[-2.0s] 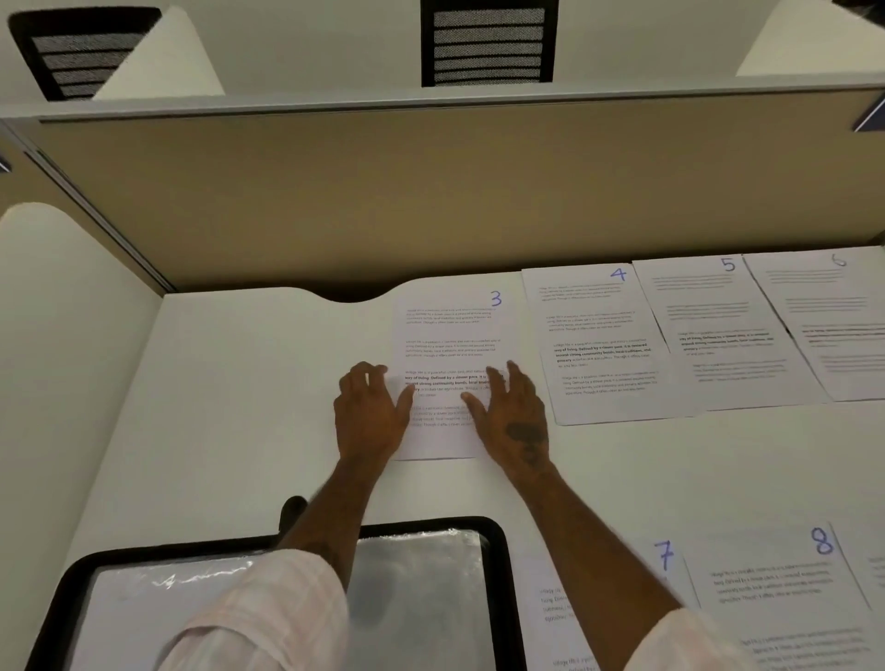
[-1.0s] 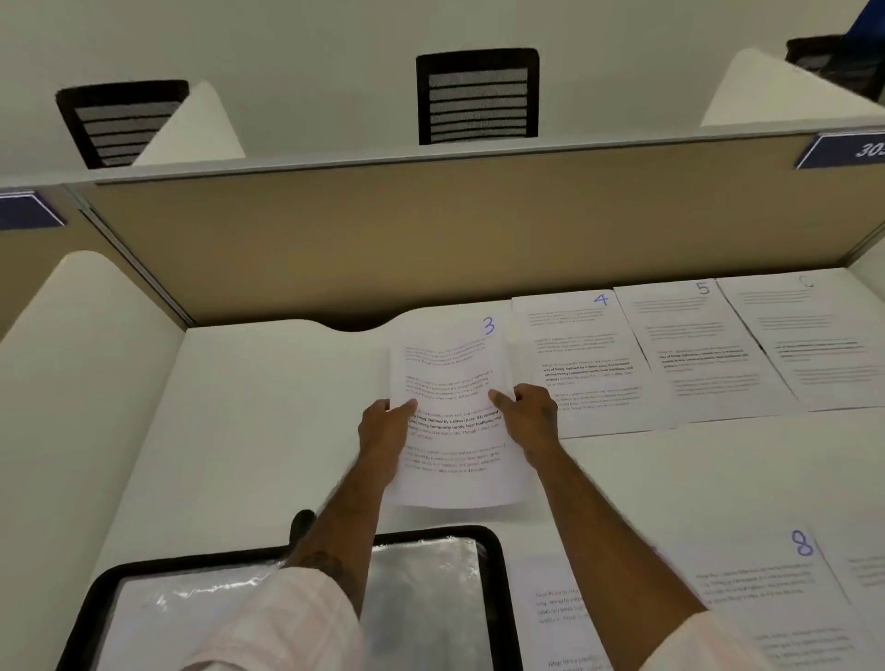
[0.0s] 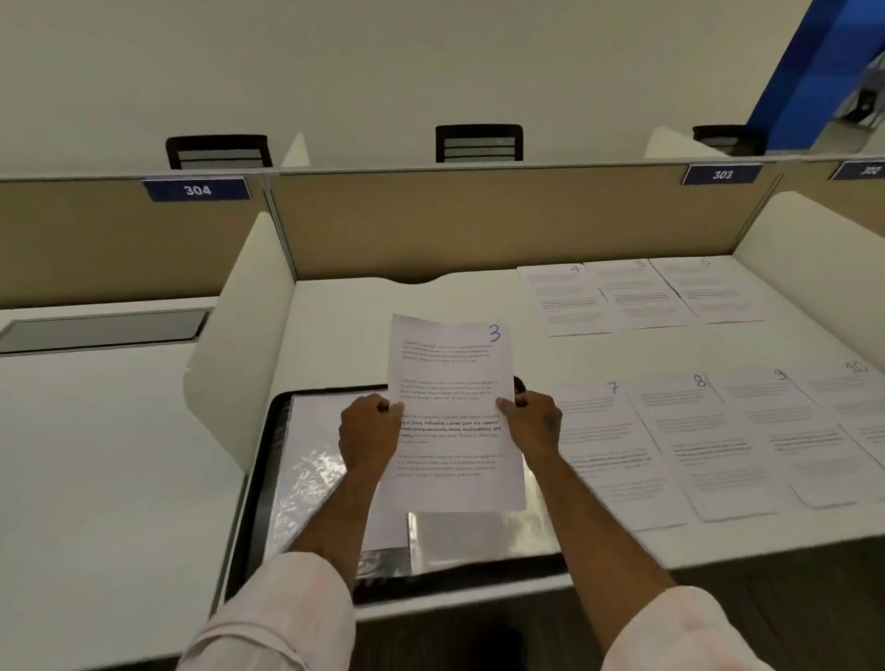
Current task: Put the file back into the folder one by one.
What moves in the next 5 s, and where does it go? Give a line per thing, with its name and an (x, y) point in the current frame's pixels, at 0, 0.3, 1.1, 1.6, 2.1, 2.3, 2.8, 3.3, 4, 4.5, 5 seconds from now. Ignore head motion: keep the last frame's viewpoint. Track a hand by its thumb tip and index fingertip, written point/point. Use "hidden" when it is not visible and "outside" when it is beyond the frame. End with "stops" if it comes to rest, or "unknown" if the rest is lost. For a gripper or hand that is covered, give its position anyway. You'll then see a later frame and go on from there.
printed sheet numbered 3: (451, 416) (449, 453) (522, 530) (518, 543) (479, 528) (458, 523) (471, 539) (528, 562) (550, 566) (494, 601) (512, 595)
clear plastic folder sleeve: (473, 530) (473, 530) (473, 530) (473, 530) (473, 530) (473, 530) (473, 530) (457, 447) (457, 448) (470, 446) (472, 445)
left hand: (398, 404)/(392, 418) (410, 436)/(400, 445) (473, 525)/(461, 542) (496, 534)/(483, 548) (477, 511)/(457, 491) (430, 490)/(441, 495) (437, 498)/(456, 505) (469, 574)/(462, 540) (454, 535)/(455, 541) (442, 531)/(448, 538) (454, 536)/(448, 541)
right hand: (501, 401)/(516, 418) (484, 425)/(489, 403) (523, 503)/(573, 489) (521, 508)/(521, 501) (488, 484)/(490, 506) (475, 485)/(482, 510) (476, 511)/(485, 522) (535, 530)/(540, 532) (560, 542)/(564, 544) (493, 635)/(492, 606) outside/(537, 662)

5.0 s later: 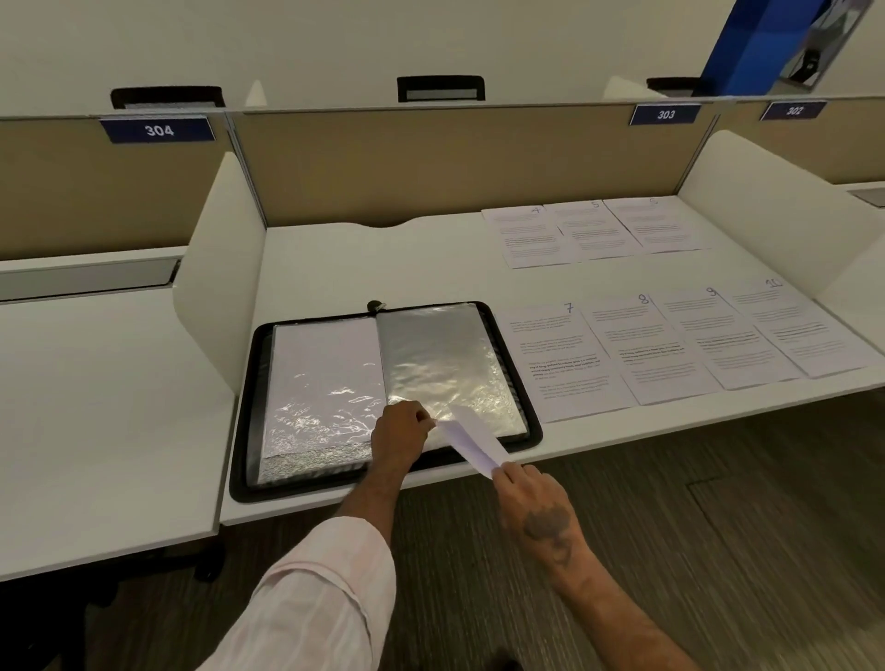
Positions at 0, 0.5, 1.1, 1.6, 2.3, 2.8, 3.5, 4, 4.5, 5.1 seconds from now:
printed sheet numbered 3: (481, 451) (526, 437) (476, 453) (467, 430) (460, 487) (463, 461) (459, 437) (445, 405) (444, 401) (447, 397)
left hand: (431, 418)/(426, 423) (426, 434)/(435, 434) (422, 417)/(427, 419) (425, 417)/(423, 429) (467, 402)/(461, 405) (446, 435)/(447, 421) (420, 448)/(419, 447) (422, 449)/(419, 445) (419, 452)/(419, 427) (423, 436)/(424, 406)
right hand: (498, 519)/(502, 495) (529, 441)/(526, 430) (502, 524)/(495, 493) (464, 468)/(462, 453) (476, 432)/(479, 432) (493, 413)/(506, 416) (491, 465)/(487, 459) (481, 423)/(499, 414) (482, 421)/(493, 419) (487, 421)/(497, 411)

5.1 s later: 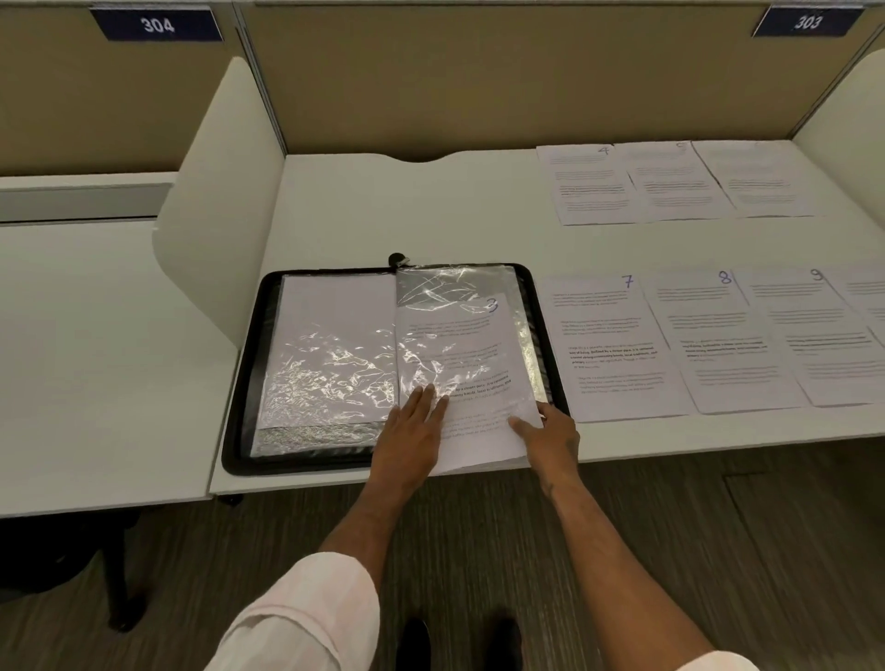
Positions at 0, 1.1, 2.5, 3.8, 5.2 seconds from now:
printed sheet numbered 3: (466, 383) (463, 349) (340, 340) (315, 354) (315, 354)
clear plastic folder sleeve: (466, 349) (466, 349) (340, 344) (311, 360) (311, 360)
left hand: (434, 424)/(439, 389) (455, 426)/(450, 392) (280, 410)/(279, 376) (558, 240)/(526, 205) (601, 194)/(571, 181)
right hand: (510, 417)/(523, 405) (503, 401)/(518, 394) (436, 429)/(441, 379) (637, 228)/(636, 214) (612, 199)/(612, 207)

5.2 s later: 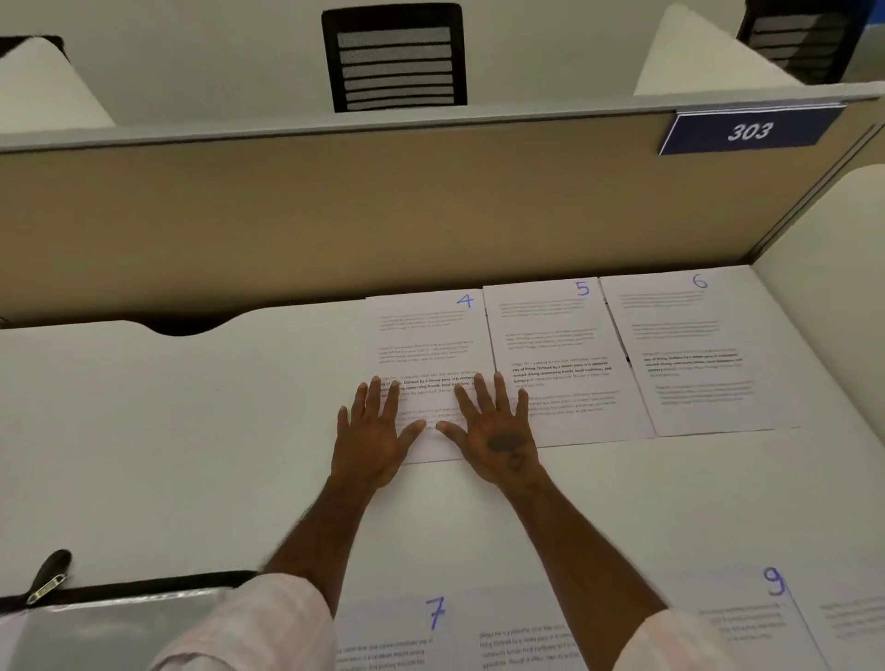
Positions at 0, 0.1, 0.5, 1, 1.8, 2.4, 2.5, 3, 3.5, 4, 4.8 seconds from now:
printed sheet numbered 4: (431, 371) (428, 375) (413, 381) (414, 388) (399, 497) outside outside outside outside outside outside
clear plastic folder sleeve: (118, 634) (118, 634) (118, 634) (118, 634) (118, 634) (118, 634) (118, 634) (118, 634) (118, 634) (118, 634) outside
left hand: (419, 419)/(389, 378) (415, 422)/(385, 383) (389, 397)/(335, 380) (400, 399)/(348, 385) (313, 508)/(316, 525) outside outside outside outside outside outside
right hand: (443, 420)/(466, 403) (437, 423)/(460, 402) (441, 394)/(468, 376) (448, 391)/(474, 368) (467, 498)/(482, 486) outside outside outside outside outside outside

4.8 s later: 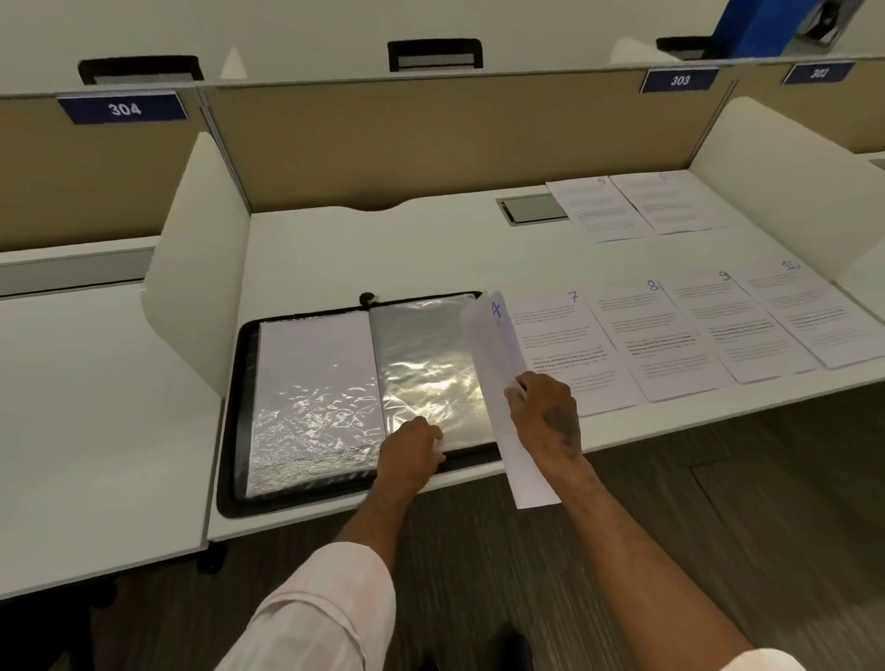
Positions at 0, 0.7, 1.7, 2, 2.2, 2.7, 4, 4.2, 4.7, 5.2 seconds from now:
printed sheet numbered 4: (506, 401) (521, 403) (508, 407) (510, 406) (486, 418) (460, 449) (462, 496) (460, 489) (460, 476) (453, 433)
clear plastic folder sleeve: (431, 376) (439, 376) (434, 377) (432, 378) (435, 377) (446, 375) stops
left hand: (443, 454)/(439, 437) (443, 424)/(426, 436) (409, 449)/(426, 415) (424, 423)/(428, 428) (435, 427)/(438, 434) (417, 425)/(425, 431) (468, 412)/(461, 418) (473, 420)/(468, 425) (420, 439)/(417, 434) (424, 463)/(419, 460)
right hand: (511, 380)/(516, 386) (527, 387)/(533, 392) (515, 404)/(518, 394) (517, 404)/(520, 389) (491, 429)/(492, 407) (491, 532)/(478, 489) (488, 435)/(482, 427) (493, 433)/(487, 430) (502, 486)/(498, 475) (496, 446)/(500, 440)

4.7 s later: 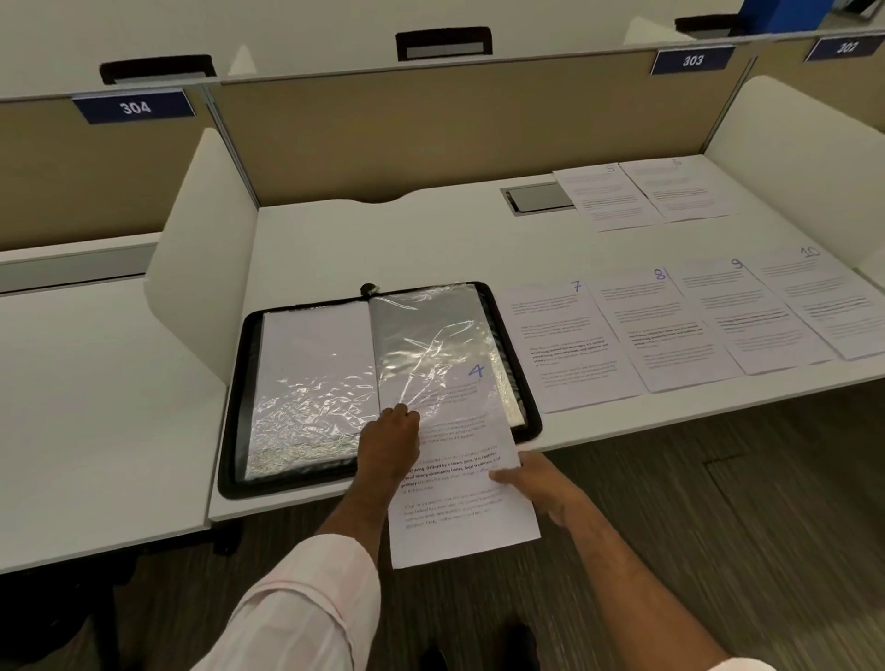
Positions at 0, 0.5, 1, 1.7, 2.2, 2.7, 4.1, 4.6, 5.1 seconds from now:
printed sheet numbered 4: (454, 463) (447, 421) (445, 417) (435, 372) (431, 361) (433, 356) (307, 379) stops
clear plastic folder sleeve: (442, 362) (442, 363) (441, 362) (437, 363) (435, 360) (436, 358) (307, 388) stops
left hand: (412, 426)/(411, 422) (416, 450)/(411, 446) (418, 446)/(412, 441) (410, 439)/(413, 425) (441, 434)/(429, 416) (441, 419)/(442, 401) (295, 463)/(263, 447) (382, 378)/(351, 331) (578, 313)/(548, 264)
right hand: (491, 473)/(488, 463) (487, 434)/(492, 428) (492, 463)/(490, 452) (481, 404)/(491, 387) (478, 388)/(496, 374) (481, 402)/(500, 368) (390, 469)/(397, 416) (447, 375)/(467, 325) (657, 322)/(658, 279)

